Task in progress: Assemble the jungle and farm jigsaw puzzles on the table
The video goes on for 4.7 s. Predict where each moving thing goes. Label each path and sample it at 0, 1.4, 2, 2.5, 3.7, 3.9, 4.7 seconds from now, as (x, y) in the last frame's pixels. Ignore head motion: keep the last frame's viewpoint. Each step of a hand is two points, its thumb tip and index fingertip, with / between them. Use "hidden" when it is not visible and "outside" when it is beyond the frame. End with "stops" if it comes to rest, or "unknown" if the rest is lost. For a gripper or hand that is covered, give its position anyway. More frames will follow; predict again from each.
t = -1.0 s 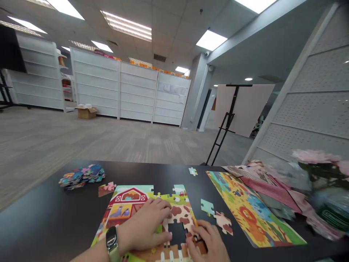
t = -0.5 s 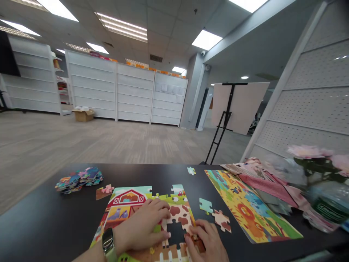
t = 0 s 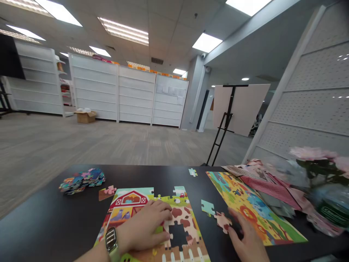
cow-patterned puzzle piece: (223, 222) (223, 225) (180, 227) (175, 232) (181, 235) stops
right hand: (227, 224)/(225, 211) (226, 226)/(223, 211) (181, 220)/(172, 226) (176, 225)/(171, 228) (209, 216)/(206, 211) stops

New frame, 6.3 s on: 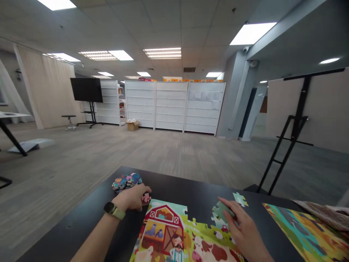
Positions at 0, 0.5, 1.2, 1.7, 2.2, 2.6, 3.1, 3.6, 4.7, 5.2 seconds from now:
teal sky puzzle piece: (221, 210) (225, 212) (221, 214) (225, 211) (229, 212) (226, 216) (212, 228) (209, 226) (212, 225) (206, 218)
pink and brown puzzle piece: (146, 199) (149, 192) outside outside outside hidden hidden hidden hidden hidden
left hand: (141, 207)/(153, 193) (147, 200)/(153, 190) outside outside outside outside (205, 240)/(201, 236) (206, 232)/(203, 225) (196, 234)/(206, 214) (200, 222)/(199, 220)
right hand: (225, 209)/(219, 200) (227, 209)/(219, 201) (223, 211)/(216, 202) (229, 210)/(221, 198) (232, 212)/(223, 200) (229, 215)/(220, 203) (211, 223)/(207, 215) (212, 220)/(208, 217) (212, 224)/(209, 214) (213, 219)/(212, 214)

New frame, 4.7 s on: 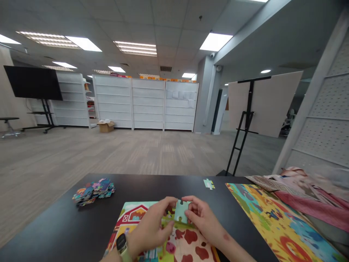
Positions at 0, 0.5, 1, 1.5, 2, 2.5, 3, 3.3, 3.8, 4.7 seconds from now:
pale blue and green puzzle piece: (209, 184) (209, 184) (209, 184) (208, 184) (205, 188) (202, 193) (191, 193) (172, 206) (171, 206) hidden
farm jigsaw puzzle: (162, 246) (162, 246) (162, 246) (162, 246) (162, 246) (162, 246) (162, 246) (162, 246) (162, 246) (160, 230)
left hand: (169, 223)/(178, 203) (173, 212)/(171, 210) (180, 238)/(188, 218) (181, 236)/(187, 217) (171, 219)/(180, 209) (162, 205)/(169, 200) (167, 213)/(174, 201) (166, 214)/(175, 203) (166, 211)/(172, 209) (153, 199)/(160, 196)
right hand: (183, 211)/(181, 202) (184, 206)/(184, 202) (189, 208)/(185, 205) (209, 186)/(205, 181) (208, 193)/(204, 182) (208, 199)/(198, 188) (193, 192)/(193, 190) (177, 209)/(173, 205) (180, 216)/(171, 217) (174, 241)/(164, 222)

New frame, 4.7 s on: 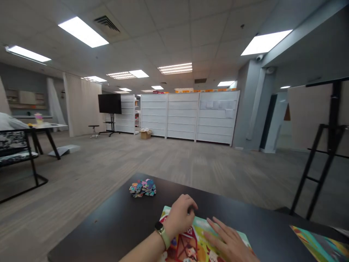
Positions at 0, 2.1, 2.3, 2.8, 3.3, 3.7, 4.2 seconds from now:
farm jigsaw puzzle: (199, 247) outside stops
pile of colorful puzzle pieces: (143, 188) (143, 188) (147, 186) (156, 206) (182, 249) (184, 257) (183, 257)
left hand: (189, 212)/(197, 211) (141, 177)/(140, 174) (148, 184)/(148, 181) (152, 221)/(164, 201) outside/(184, 225) outside/(174, 233) outside/(186, 232)

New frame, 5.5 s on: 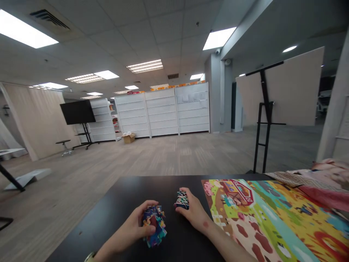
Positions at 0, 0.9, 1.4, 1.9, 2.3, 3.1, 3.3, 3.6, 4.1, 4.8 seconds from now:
pile of colorful puzzle pieces: (155, 223) (173, 216) (179, 218) (185, 215) (186, 216) (185, 215) (185, 216) (187, 217) (183, 208) (179, 201)
left hand: (157, 233)/(160, 207) (172, 242)/(177, 204) (182, 245)/(179, 195) (182, 237)/(185, 197) (178, 229)/(183, 200) (186, 241)/(183, 192) (184, 238)/(187, 195) (190, 241)/(189, 193) (184, 221)/(183, 192) (173, 218)/(173, 188)
right hand: (179, 209)/(180, 191) (178, 202)/(177, 191) (187, 220)/(178, 191) (189, 216)/(187, 196) (196, 235)/(188, 198) (181, 230)/(181, 192) (186, 204)/(186, 188) (187, 198)/(187, 187) (180, 216)/(182, 191) (189, 211)/(187, 191)

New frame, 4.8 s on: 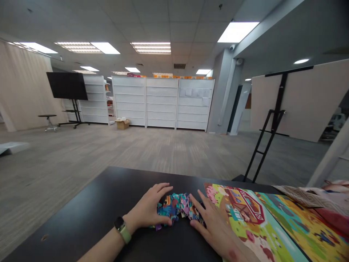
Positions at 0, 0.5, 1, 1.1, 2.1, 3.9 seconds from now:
blue and orange puzzle piece: hidden (169, 237) outside outside outside hidden
left hand: (172, 231)/(173, 191) (170, 230)/(173, 209) outside outside outside unknown
right hand: (191, 224)/(189, 197) (200, 232)/(192, 201) (210, 229)/(201, 210) (211, 229)/(203, 210) (208, 204)/(206, 207) (217, 213)/(208, 211)

